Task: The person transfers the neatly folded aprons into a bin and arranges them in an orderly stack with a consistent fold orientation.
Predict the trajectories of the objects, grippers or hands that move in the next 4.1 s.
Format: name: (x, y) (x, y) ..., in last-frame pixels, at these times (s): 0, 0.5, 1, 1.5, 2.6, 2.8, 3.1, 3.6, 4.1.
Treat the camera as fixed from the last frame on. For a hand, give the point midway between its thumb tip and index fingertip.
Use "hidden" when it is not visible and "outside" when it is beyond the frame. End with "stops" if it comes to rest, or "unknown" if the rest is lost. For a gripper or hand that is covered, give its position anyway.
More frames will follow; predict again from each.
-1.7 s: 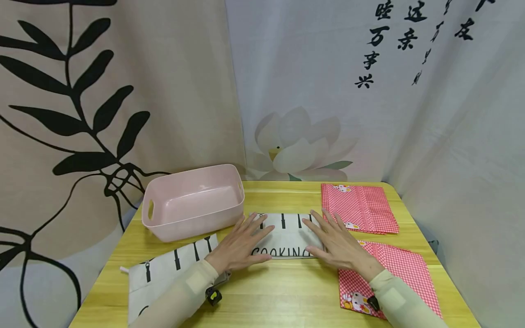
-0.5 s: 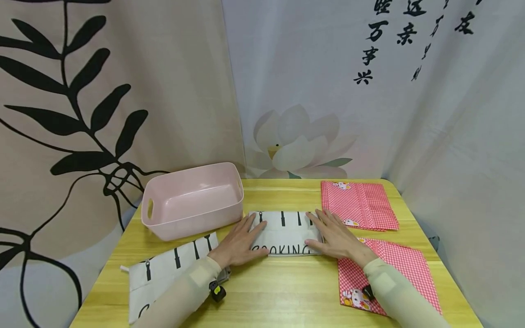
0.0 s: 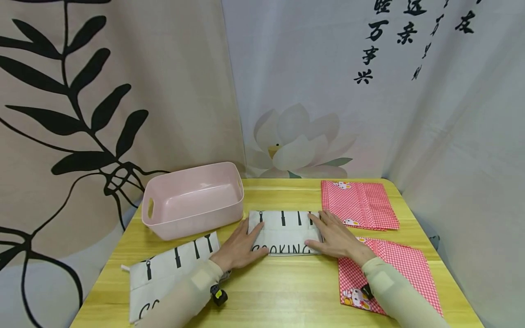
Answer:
left hand: (261, 234) (261, 234) (260, 236) (259, 236) (263, 240) (263, 238) (265, 237) (264, 229) (256, 222)
right hand: (303, 227) (302, 228) (302, 231) (305, 228) (310, 231) (312, 231) (316, 228) (317, 224) (313, 219)

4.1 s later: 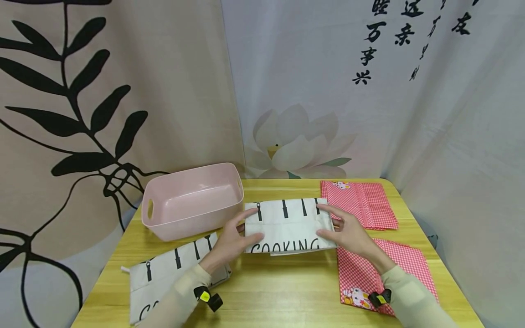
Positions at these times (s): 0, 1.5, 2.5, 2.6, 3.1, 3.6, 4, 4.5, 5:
folded white COOKING apron: (289, 226) (257, 211) (228, 197) (223, 196) (207, 189) (198, 188) (195, 188) (194, 190) (195, 194)
left hand: (256, 221) (224, 207) (194, 195) (190, 194) (174, 187) (165, 184) (162, 184) (161, 187) (162, 191)
right hand: (313, 218) (281, 202) (253, 186) (249, 184) (232, 176) (223, 173) (218, 174) (216, 177) (217, 179)

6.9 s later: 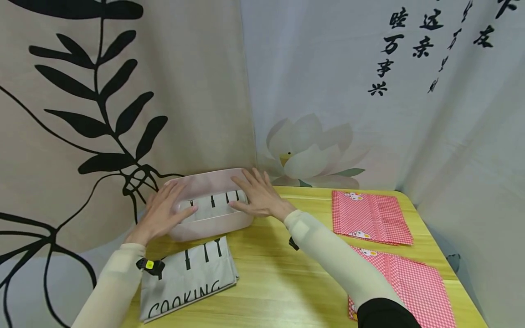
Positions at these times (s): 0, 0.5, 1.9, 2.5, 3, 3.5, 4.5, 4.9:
folded white COOKING apron: (189, 278) (189, 278) (189, 278) (189, 278) (189, 278) (190, 280) (195, 284) (205, 289)
left hand: (188, 193) (190, 203) (180, 237) (173, 254) (170, 261) (166, 267) (172, 271) (185, 271)
right hand: (227, 190) (225, 199) (225, 239) (216, 255) (211, 258) (206, 260) (211, 263) (224, 263)

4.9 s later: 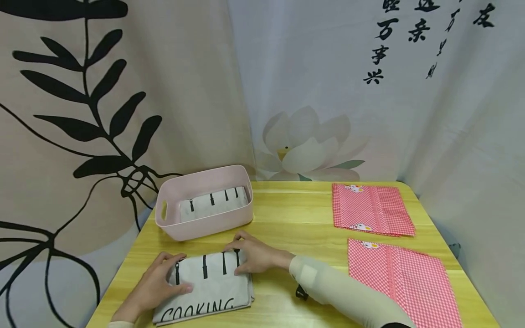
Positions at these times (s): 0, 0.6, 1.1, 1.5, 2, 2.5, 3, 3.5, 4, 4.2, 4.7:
folded white COOKING apron: (205, 287) (225, 281) (245, 277) (257, 272) (265, 260) (270, 244) (270, 230) (260, 214) (239, 201) (230, 199) (213, 193)
left hand: (186, 269) (201, 263) (211, 269) (225, 263) (234, 249) (237, 235) (235, 221) (225, 206) (205, 196) (196, 193) (178, 189)
right hand: (224, 260) (241, 258) (261, 247) (275, 246) (286, 239) (292, 226) (292, 214) (283, 198) (266, 188) (258, 185) (239, 179)

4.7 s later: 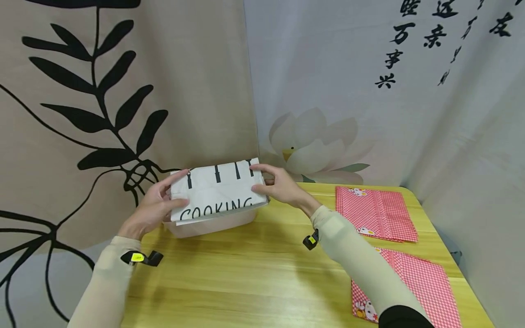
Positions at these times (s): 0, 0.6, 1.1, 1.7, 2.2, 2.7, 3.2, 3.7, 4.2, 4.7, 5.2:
folded white COOKING apron: (219, 191) (211, 186) (210, 189) (208, 192) (208, 193) (216, 206) stops
left hand: (184, 185) (175, 179) (173, 183) (174, 188) (176, 191) (178, 191) (186, 187) (196, 189) (211, 193) (226, 199) (245, 205)
right hand: (246, 178) (236, 173) (234, 175) (232, 179) (230, 182) (227, 184) (225, 184) (232, 186) (247, 193) (260, 201) (277, 211)

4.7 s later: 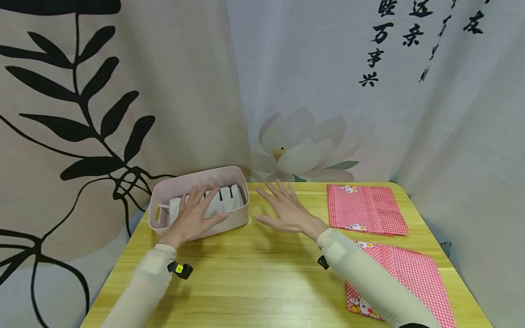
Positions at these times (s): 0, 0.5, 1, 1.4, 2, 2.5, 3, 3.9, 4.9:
folded red gingham apron: (400, 276) (400, 276) (400, 276) (400, 276) (400, 276) (400, 276) (400, 276) (400, 276) (371, 273)
left hand: (218, 201) (237, 206) (262, 213) (288, 226) (328, 251) (351, 264) (364, 278) (364, 280) (357, 282)
right hand: (252, 202) (270, 211) (292, 220) (314, 229) (348, 242) (371, 251) (385, 258) (389, 261) (390, 260)

